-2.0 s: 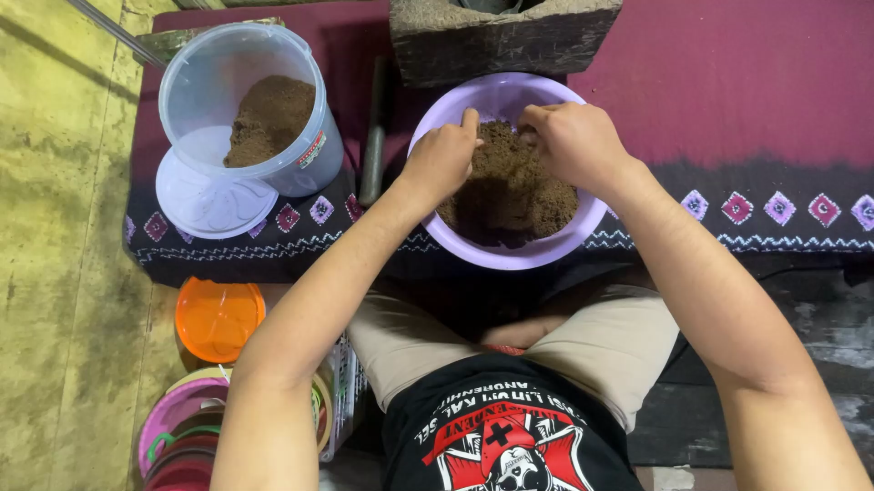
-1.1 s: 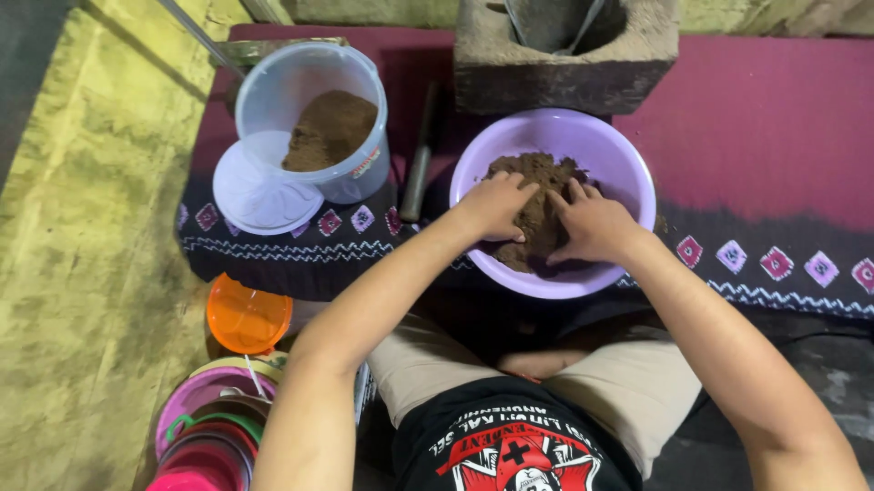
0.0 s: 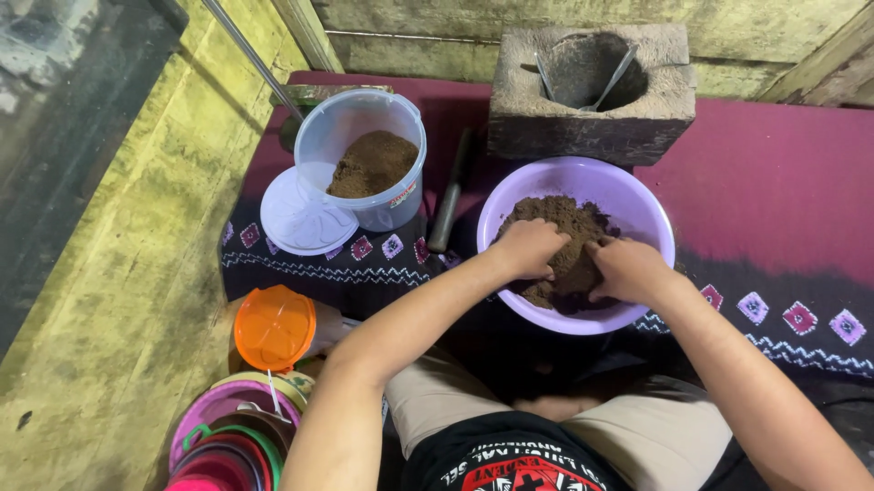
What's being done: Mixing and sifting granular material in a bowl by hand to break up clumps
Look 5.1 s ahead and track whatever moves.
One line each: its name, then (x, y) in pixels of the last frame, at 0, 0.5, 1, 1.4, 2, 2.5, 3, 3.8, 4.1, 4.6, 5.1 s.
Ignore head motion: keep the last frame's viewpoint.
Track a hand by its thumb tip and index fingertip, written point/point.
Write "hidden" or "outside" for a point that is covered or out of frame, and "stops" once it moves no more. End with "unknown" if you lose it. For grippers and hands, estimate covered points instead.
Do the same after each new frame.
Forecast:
left hand: (551, 278)/(558, 238) (539, 252)/(551, 236) (549, 281)/(554, 215) (527, 288)/(534, 247) (540, 232)/(542, 222) (529, 218)/(546, 197) (537, 225)/(538, 221) (553, 242)/(541, 231) (561, 309)/(575, 225) (536, 251)/(550, 239) (541, 221)/(550, 205)
right hand: (594, 298)/(595, 251) (606, 272)/(607, 263) (592, 273)/(591, 240) (584, 286)/(564, 263) (595, 242)/(582, 212) (594, 234)/(585, 214) (585, 248)/(580, 223) (586, 256)/(585, 232) (584, 309)/(574, 239) (590, 267)/(584, 260) (599, 238)/(587, 217)

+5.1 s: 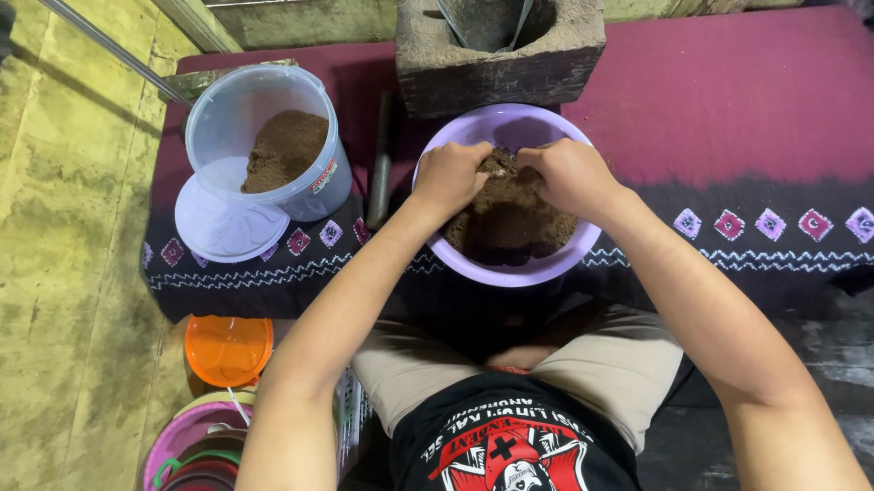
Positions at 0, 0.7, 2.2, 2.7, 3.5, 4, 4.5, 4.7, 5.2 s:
left hand: (480, 175)/(486, 156) (476, 243)/(484, 189) (499, 248)/(493, 177) (482, 191)/(489, 187) (482, 184)/(477, 175) (480, 183)/(471, 176) (504, 220)/(486, 185) (484, 218)/(485, 179) (493, 273)/(495, 203)
right hand: (541, 183)/(526, 162) (526, 223)/(513, 203) (521, 237)/(502, 188) (532, 195)/(519, 180) (525, 190)/(519, 175) (513, 185)/(518, 177) (520, 200)/(516, 169) (535, 254)/(518, 185) (565, 247)/(547, 218)

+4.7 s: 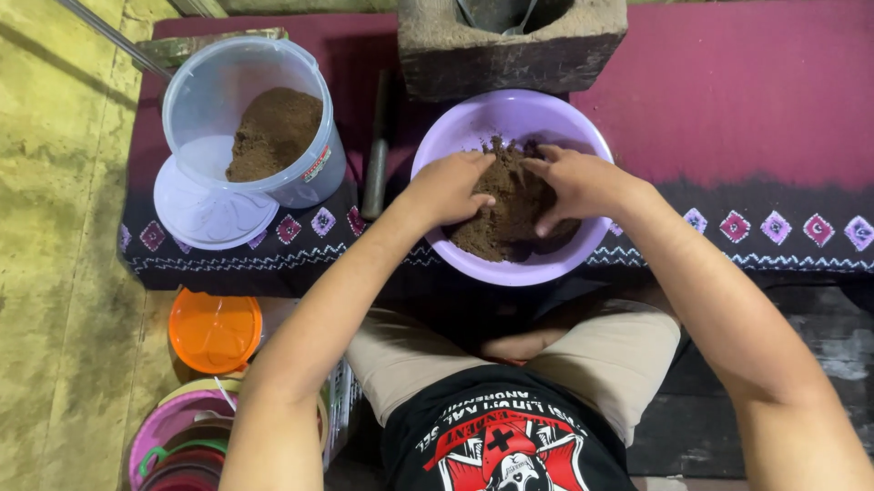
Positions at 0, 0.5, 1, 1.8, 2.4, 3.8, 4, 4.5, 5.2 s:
left hand: (488, 198)/(491, 156) (493, 257)/(499, 182) (479, 198)/(491, 191) (480, 179)/(492, 174) (473, 232)/(490, 184) (478, 201)/(474, 200) (502, 236)/(489, 183) (504, 253)/(506, 165) (488, 184)/(498, 165)
right hand: (540, 239)/(526, 163) (568, 230)/(552, 199) (563, 217)/(546, 193) (533, 210)/(531, 193) (528, 224)/(517, 207) (544, 221)/(534, 194) (540, 225)/(532, 182) (533, 250)/(514, 177) (556, 195)/(533, 159)

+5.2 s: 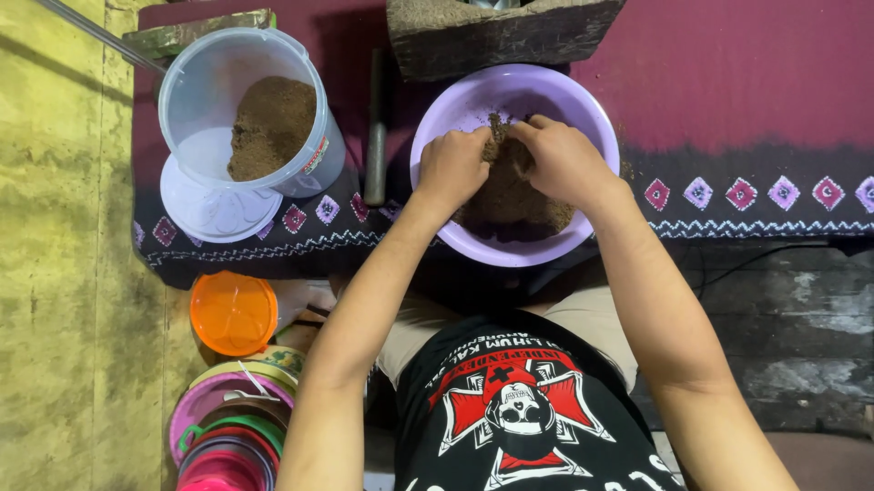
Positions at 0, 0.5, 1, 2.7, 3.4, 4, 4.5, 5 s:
left hand: (473, 162)/(483, 143) (476, 154)/(477, 153) (479, 153)/(486, 155) (490, 102)/(473, 61) (417, 75)/(467, 66) (455, 77)/(492, 58) (528, 106)/(529, 51) (545, 126)/(550, 64)
right hand: (541, 170)/(516, 135) (526, 161)/(529, 144) (532, 160)/(532, 152) (516, 150)/(486, 114) (479, 141)/(466, 90) (500, 142)/(478, 80) (555, 79)/(545, 8) (584, 74)/(535, 26)

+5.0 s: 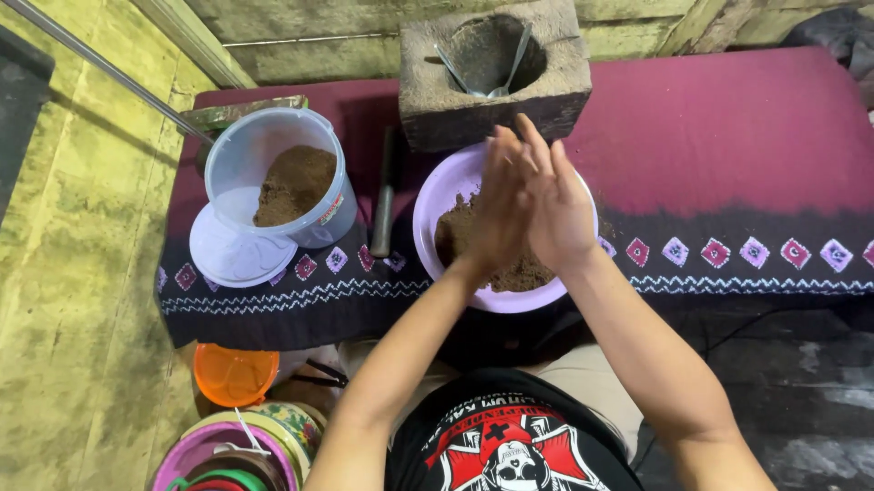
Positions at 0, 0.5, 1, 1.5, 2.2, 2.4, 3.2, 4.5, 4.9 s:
purple plastic bowl: (505, 225) (505, 225) (500, 226) (529, 296) (533, 310) (528, 293) (526, 288) (531, 299) (514, 291)
brown granular material: (497, 244) (497, 244) (494, 242) (521, 300) (526, 307) (523, 292) (519, 284) (524, 293) (505, 284)
left hand: (536, 189)/(537, 142) (488, 197)/(482, 199) (438, 224)/(416, 201) (443, 314)/(430, 292) (451, 342)/(442, 326) (456, 338)/(447, 324) (457, 328)/(447, 320) (459, 349)/(449, 325) (463, 356)/(440, 319)
right hand: (561, 149)/(524, 115) (532, 215)/(514, 185) (559, 241)/(590, 201) (619, 324)/(612, 308) (619, 352)/(609, 330) (595, 351)/(604, 348) (591, 348)/(600, 343) (624, 344)/(627, 314) (568, 304)/(574, 282)

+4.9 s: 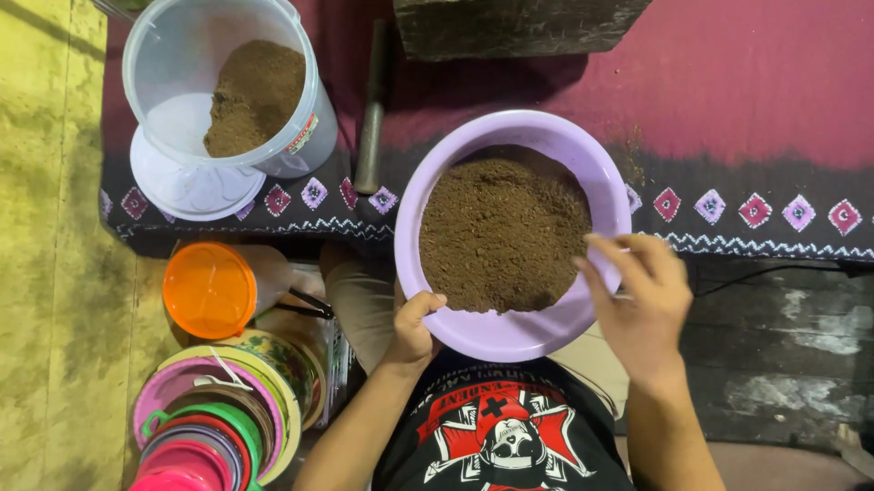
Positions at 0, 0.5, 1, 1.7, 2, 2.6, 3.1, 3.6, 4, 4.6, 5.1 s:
purple plastic bowl: (513, 235) (520, 257) (515, 253) (516, 246) (517, 244) (509, 247) (505, 246) (507, 242) (497, 229) (531, 214) (538, 218)
brown granular material: (505, 229) (501, 251) (499, 248) (500, 244) (501, 242) (492, 245) (488, 245) (491, 241) (492, 226) (525, 216) (539, 221)
left hand: (450, 304)/(424, 260) (467, 308)/(432, 245) (458, 304)/(422, 239) (453, 303)/(423, 256) (453, 305)/(427, 262) (448, 303)/(418, 254) (441, 308)/(418, 265) (441, 311)/(422, 272) (414, 304)/(419, 272) (450, 231)/(418, 191) (496, 236)/(495, 229)
right hand: (578, 256)/(591, 233) (503, 241)/(503, 233) (519, 231)/(528, 225) (539, 219)/(551, 212) (539, 210)/(544, 210) (483, 238)/(489, 233) (507, 234)/(518, 236) (510, 245)/(515, 248) (558, 238)/(578, 200) (594, 300)/(599, 271) (601, 293)/(607, 269)

